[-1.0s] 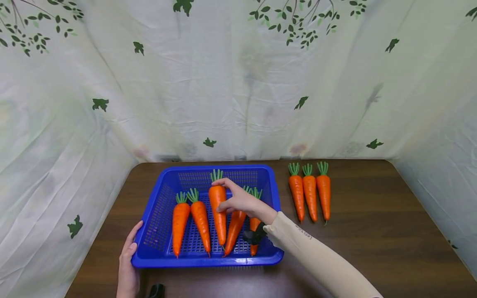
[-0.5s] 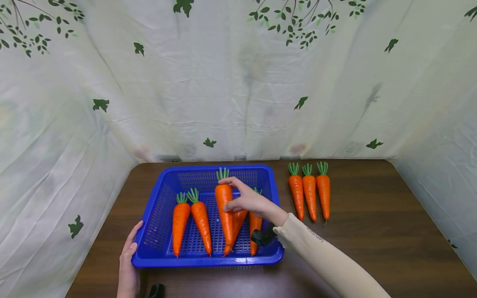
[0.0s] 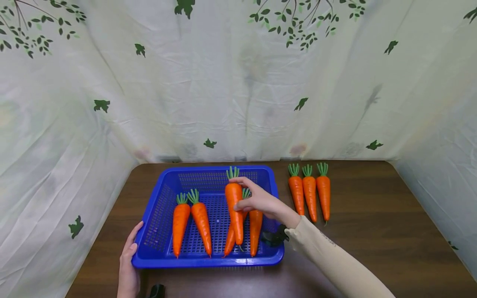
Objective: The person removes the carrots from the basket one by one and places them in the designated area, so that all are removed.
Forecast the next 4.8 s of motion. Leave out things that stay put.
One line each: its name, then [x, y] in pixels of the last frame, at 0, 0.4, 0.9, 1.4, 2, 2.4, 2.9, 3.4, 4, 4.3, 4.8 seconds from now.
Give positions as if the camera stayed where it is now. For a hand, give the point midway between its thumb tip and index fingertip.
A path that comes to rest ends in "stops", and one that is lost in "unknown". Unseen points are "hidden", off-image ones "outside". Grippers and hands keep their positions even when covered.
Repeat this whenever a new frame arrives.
orange carrot with green top: [236, 208] [246, 205] [256, 203] [267, 202] [295, 200] [311, 200] [317, 202] [322, 204] [329, 205] [335, 206] [346, 203]
right hand: [224, 194] [235, 191] [247, 189] [259, 187] [289, 185] [304, 186] [311, 188] [316, 189] [323, 190] [329, 191] [341, 188]

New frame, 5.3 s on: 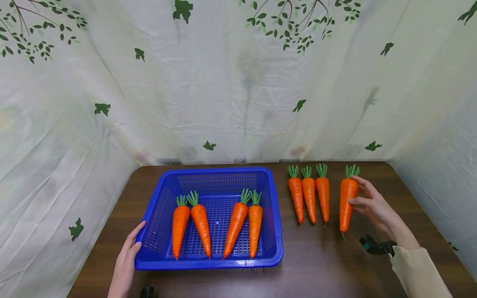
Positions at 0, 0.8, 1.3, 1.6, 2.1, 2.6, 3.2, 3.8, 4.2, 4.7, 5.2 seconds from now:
orange carrot with green top: [347, 200] [346, 196] [343, 196] [342, 197] [340, 196] stops
right hand: [342, 186] [340, 182] [337, 184] [335, 185] [332, 185] [328, 184] [328, 183] stops

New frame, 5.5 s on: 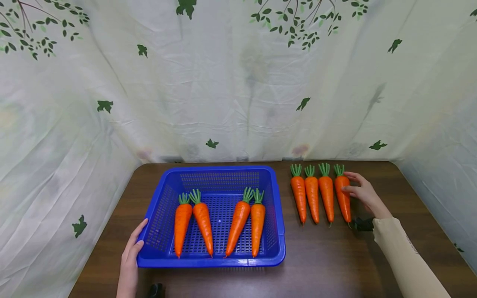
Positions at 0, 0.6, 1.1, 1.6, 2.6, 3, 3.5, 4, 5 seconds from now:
right hand: [335, 180] [341, 174] [328, 170] [311, 169] [274, 176] [257, 181] [240, 186] [222, 191] [204, 193]

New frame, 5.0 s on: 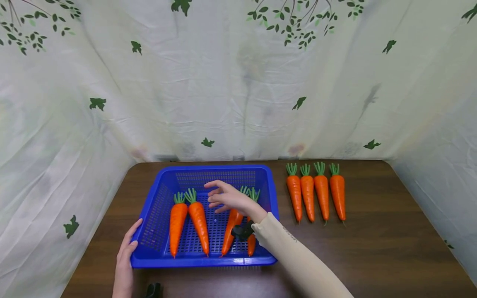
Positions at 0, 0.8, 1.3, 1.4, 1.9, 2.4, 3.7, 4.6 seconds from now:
orange carrot with green top: [199, 222] [199, 222] [199, 222] [199, 222] [200, 222] [200, 216] [211, 204] [223, 204]
right hand: [200, 193] [189, 205] [186, 207] [186, 208] [184, 213] [185, 206] [198, 190] [211, 188]

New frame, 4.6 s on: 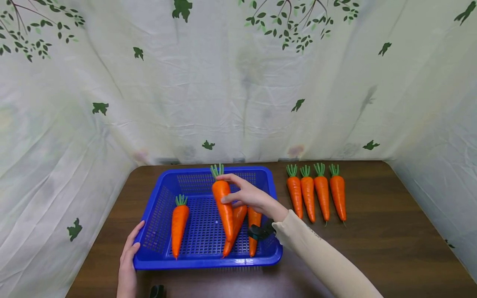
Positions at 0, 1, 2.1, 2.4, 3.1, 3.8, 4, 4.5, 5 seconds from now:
orange carrot with green top: [224, 204] [252, 205] [292, 202] [297, 203] [302, 208] [304, 228] [305, 231] [305, 239] [307, 252]
right hand: [212, 189] [242, 188] [285, 183] [289, 184] [295, 190] [296, 210] [297, 213] [297, 220] [297, 234]

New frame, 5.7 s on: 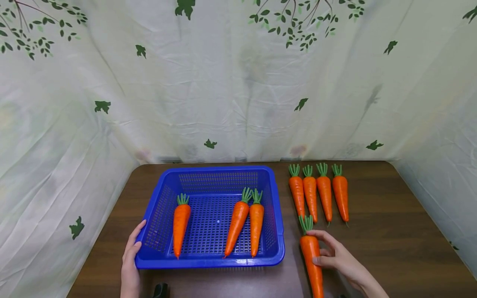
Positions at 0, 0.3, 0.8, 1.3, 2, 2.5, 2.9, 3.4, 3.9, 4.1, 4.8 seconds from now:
orange carrot with green top: [312, 262] [312, 264] [279, 262] [279, 262] [285, 259] [282, 261] [280, 262] [281, 263] [289, 265] [294, 266] [310, 265]
right hand: [302, 244] [302, 247] [300, 250] [290, 243] [279, 240] [280, 242] [279, 242] [279, 243] [287, 245] [290, 247] [299, 244]

